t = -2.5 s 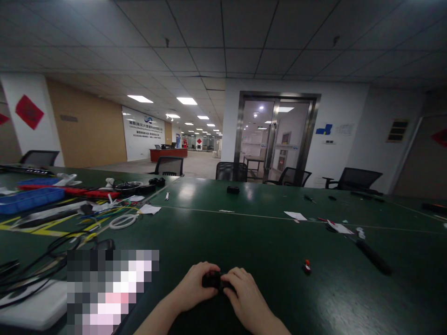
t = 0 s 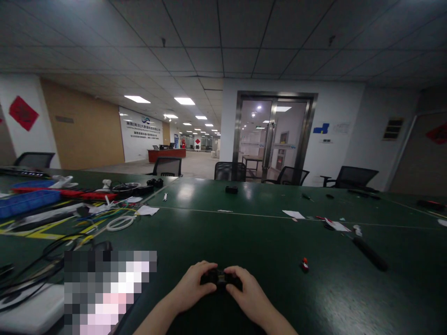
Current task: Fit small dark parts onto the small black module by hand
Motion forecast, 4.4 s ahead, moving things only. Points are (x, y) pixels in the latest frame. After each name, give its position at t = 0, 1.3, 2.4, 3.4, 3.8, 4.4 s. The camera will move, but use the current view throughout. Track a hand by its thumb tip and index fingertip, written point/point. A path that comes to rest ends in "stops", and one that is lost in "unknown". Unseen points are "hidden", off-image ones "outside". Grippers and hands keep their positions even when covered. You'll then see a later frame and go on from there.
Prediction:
small dark part with metal tip: (228, 278) (228, 277) (228, 279) (229, 281) (231, 275) (243, 262)
right hand: (229, 288)/(224, 273) (230, 286)/(224, 274) (229, 287)/(224, 274) (228, 288)/(223, 281) (229, 281)/(224, 273) (240, 265)/(238, 254)

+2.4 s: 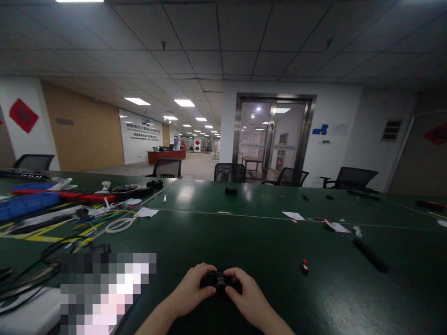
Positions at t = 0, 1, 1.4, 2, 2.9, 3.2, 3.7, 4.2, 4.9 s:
small dark part with metal tip: (227, 281) (228, 283) (230, 277) (242, 264) (254, 259) (257, 259) (258, 258) (256, 257) (230, 277)
right hand: (228, 289)/(223, 276) (227, 291)/(222, 284) (228, 284)/(223, 275) (239, 267)/(237, 256) (255, 259)/(251, 250) (258, 258)/(253, 251) (259, 258)/(254, 252) (257, 259)/(253, 252) (228, 282)/(225, 276)

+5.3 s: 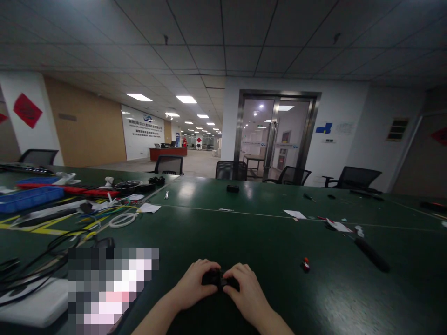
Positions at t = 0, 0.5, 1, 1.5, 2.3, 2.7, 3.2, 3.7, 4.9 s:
small dark part with metal tip: (229, 282) (228, 279) (227, 279) (231, 280) (229, 279) (231, 281) (231, 282) (232, 274) (253, 254)
right hand: (228, 287)/(221, 282) (236, 267)/(229, 265) (225, 288)/(222, 268) (227, 292)/(225, 265) (227, 290)/(225, 269) (227, 291)/(224, 276) (227, 288)/(223, 278) (230, 278)/(227, 269) (253, 254)/(252, 248)

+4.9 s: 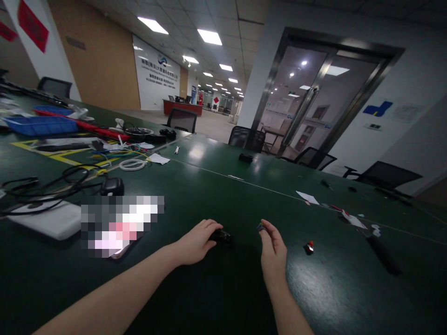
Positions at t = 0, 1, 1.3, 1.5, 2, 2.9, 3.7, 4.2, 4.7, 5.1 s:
small dark part with metal tip: (261, 228) (230, 243) (229, 244) (230, 243) (231, 243) (231, 242) (231, 243) (230, 244) (234, 240) (243, 235)
right hand: (262, 228)/(261, 221) (226, 246)/(222, 238) (225, 248)/(222, 239) (226, 247)/(223, 239) (227, 244)/(224, 236) (227, 249)/(228, 231) (226, 248)/(225, 237) (225, 249)/(224, 239) (229, 243)/(228, 236) (239, 236)/(239, 228)

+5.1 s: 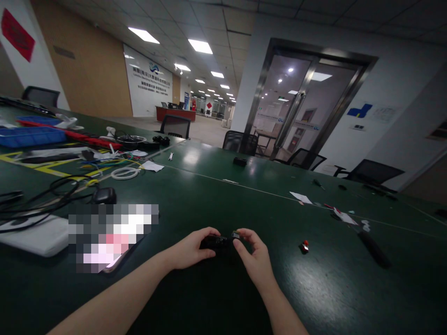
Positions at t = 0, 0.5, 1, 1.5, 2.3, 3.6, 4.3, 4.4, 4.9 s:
small dark part with metal tip: (240, 238) (252, 232) (256, 232) (258, 231) (232, 243) (227, 252) stops
right hand: (236, 240)/(235, 232) (249, 234)/(248, 226) (256, 232)/(255, 227) (258, 231)/(258, 227) (227, 247)/(226, 236) (223, 259)/(220, 243) (222, 259)/(218, 249) stops

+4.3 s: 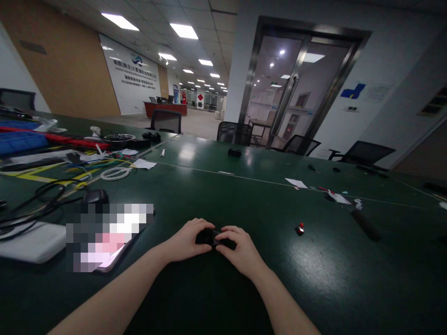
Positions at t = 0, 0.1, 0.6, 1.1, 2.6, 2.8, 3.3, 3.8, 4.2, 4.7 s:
small dark part with metal tip: (223, 242) (223, 242) (223, 242) (223, 241) (224, 240) (224, 239) (230, 231) (239, 225) (245, 222) (250, 222)
right hand: (218, 248)/(215, 239) (218, 249)/(215, 239) (219, 248)/(215, 240) (220, 249)/(219, 237) (219, 246)/(217, 237) (220, 244)/(218, 236) (226, 234)/(225, 227) (235, 226)/(235, 221) (243, 221)/(242, 217) (249, 221)/(248, 217)

